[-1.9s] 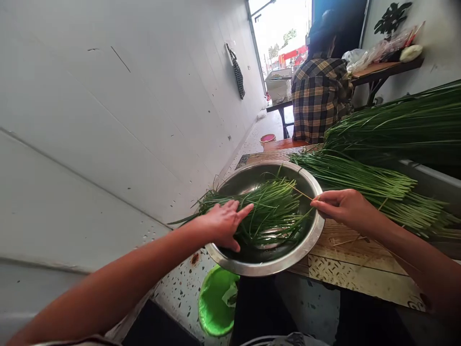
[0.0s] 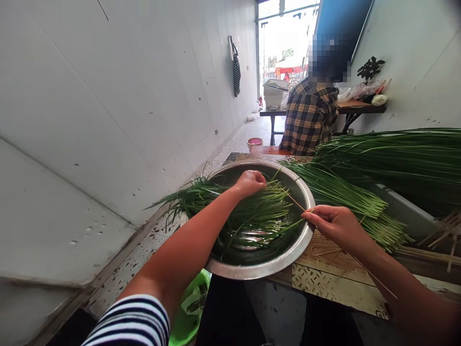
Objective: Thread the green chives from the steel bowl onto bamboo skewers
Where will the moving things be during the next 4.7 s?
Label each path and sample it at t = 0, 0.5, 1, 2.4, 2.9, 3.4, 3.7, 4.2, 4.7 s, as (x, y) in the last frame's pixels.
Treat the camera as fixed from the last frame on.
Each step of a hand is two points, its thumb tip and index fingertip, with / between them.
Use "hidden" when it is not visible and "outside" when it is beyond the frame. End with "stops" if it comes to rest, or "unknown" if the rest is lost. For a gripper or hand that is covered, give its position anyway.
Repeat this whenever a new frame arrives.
single green chive: (267, 183) (283, 182) (285, 182) (286, 182) (292, 196) hidden hidden hidden hidden
single green chive: hidden hidden hidden hidden hidden hidden (283, 190) (284, 181) (285, 181)
left hand: (267, 187)/(267, 185) (285, 184)/(285, 183) (285, 183)/(287, 184) (290, 181)/(288, 185) (289, 196)/(289, 197) (278, 200)/(278, 197) (281, 197)/(281, 200) (283, 183)/(286, 183) (283, 182)/(287, 184)
right hand: (303, 213)/(304, 224) (303, 207)/(300, 214) (304, 208)/(299, 212) (305, 208)/(301, 216) (306, 207)/(300, 205) (304, 208)/(301, 214) stops

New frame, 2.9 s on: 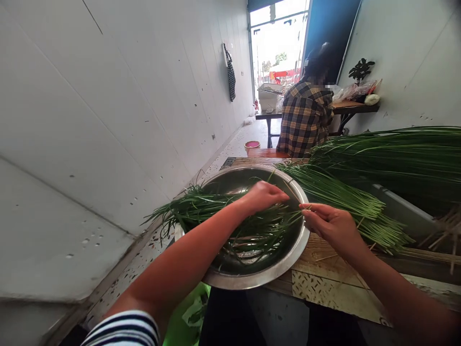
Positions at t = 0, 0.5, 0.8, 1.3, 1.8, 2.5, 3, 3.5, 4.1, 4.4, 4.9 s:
single green chive: hidden hidden (280, 193) (280, 185) (281, 185) (282, 184) (282, 185) hidden hidden hidden hidden
left hand: (286, 200)/(286, 201) (275, 204)/(275, 201) (278, 201)/(279, 204) (279, 187)/(283, 186) (279, 186)/(283, 187) (281, 187)/(284, 186) (284, 190)/(287, 188) (278, 196)/(277, 198) (274, 194)/(275, 195) (278, 189)/(280, 188) (280, 189)/(282, 188)
right hand: (303, 211)/(297, 208) (301, 213)/(299, 219) (301, 213)/(299, 219) (301, 212)/(300, 220) (302, 211)/(301, 221) (302, 211)/(303, 222) (303, 210)/(305, 225) (304, 210)/(299, 213) stops

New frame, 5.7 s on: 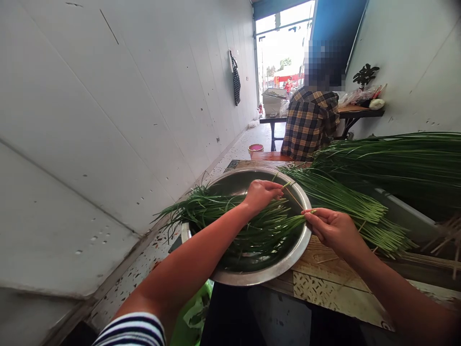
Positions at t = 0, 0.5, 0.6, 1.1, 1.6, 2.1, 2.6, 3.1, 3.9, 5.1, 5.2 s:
single green chive: (285, 187) (285, 189) (292, 195) hidden hidden hidden hidden hidden hidden hidden hidden
single green chive: hidden hidden hidden hidden (282, 189) (284, 187) (284, 187) (284, 187) (295, 201) hidden hidden
left hand: (282, 192)/(285, 189) (285, 197)/(288, 193) (291, 204)/(295, 201) (275, 202)/(275, 199) (277, 191)/(281, 193) (282, 190)/(283, 189) (282, 189)/(283, 189) (283, 190)/(283, 190) (290, 201)/(293, 202) (273, 190)/(276, 191) (276, 190)/(279, 188)

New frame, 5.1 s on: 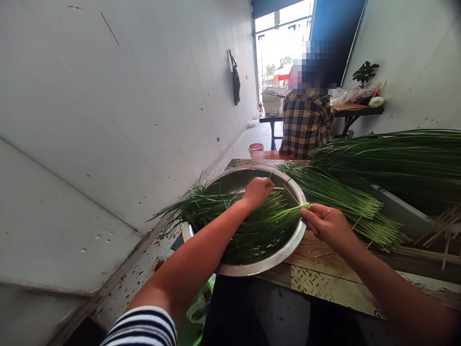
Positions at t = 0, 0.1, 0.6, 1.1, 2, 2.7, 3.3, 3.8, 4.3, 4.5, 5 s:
left hand: (271, 188)/(275, 188) (274, 187)/(278, 186) (280, 185)/(281, 185) (280, 186)/(281, 186) (281, 190)/(286, 191) (266, 194)/(268, 191) (269, 193)/(270, 198) (279, 186)/(280, 188) stops

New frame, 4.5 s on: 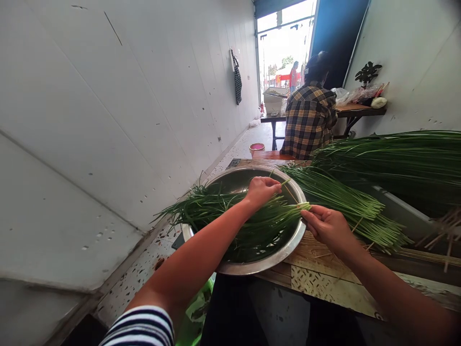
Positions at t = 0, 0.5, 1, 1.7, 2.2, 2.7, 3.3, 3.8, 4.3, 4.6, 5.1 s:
single green chive: hidden hidden hidden hidden (275, 191) (282, 181) stops
left hand: (280, 186)/(281, 187) (280, 186)/(282, 187) (281, 188)/(283, 187) (269, 191)/(270, 190) (274, 193)/(275, 192) (285, 185)/(282, 184) stops
right hand: (300, 210)/(301, 221) (300, 210)/(301, 221) (302, 211)/(301, 222) (300, 210)/(299, 217) (299, 211)/(298, 217) (299, 211)/(295, 215) (300, 211)/(298, 217) (301, 211)/(299, 219) (300, 212)/(295, 215) stops

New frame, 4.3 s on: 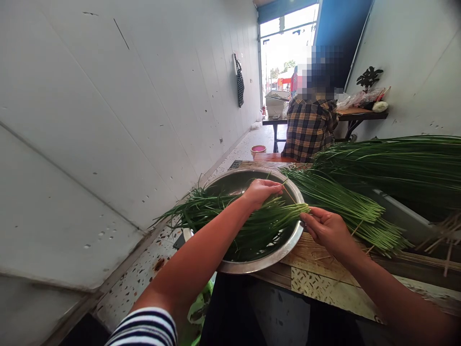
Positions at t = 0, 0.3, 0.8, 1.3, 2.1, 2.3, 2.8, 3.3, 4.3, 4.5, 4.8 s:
single green chive: hidden hidden hidden hidden hidden hidden (276, 190) (284, 184) (295, 202) hidden hidden
left hand: (287, 186)/(284, 187) (286, 186)/(284, 187) (286, 186)/(284, 187) (286, 187)/(284, 188) (271, 202)/(269, 200) (269, 202)/(268, 199) (275, 193)/(275, 191) (282, 189)/(283, 186) (289, 204)/(294, 203) (272, 194)/(273, 193) (262, 199)/(264, 196)
right hand: (300, 214)/(295, 216) (300, 212)/(295, 216) (300, 213)/(294, 214) (300, 213)/(295, 215) (300, 214)/(298, 217) (300, 214)/(298, 217) (300, 212)/(299, 219) (300, 212)/(301, 225) stops

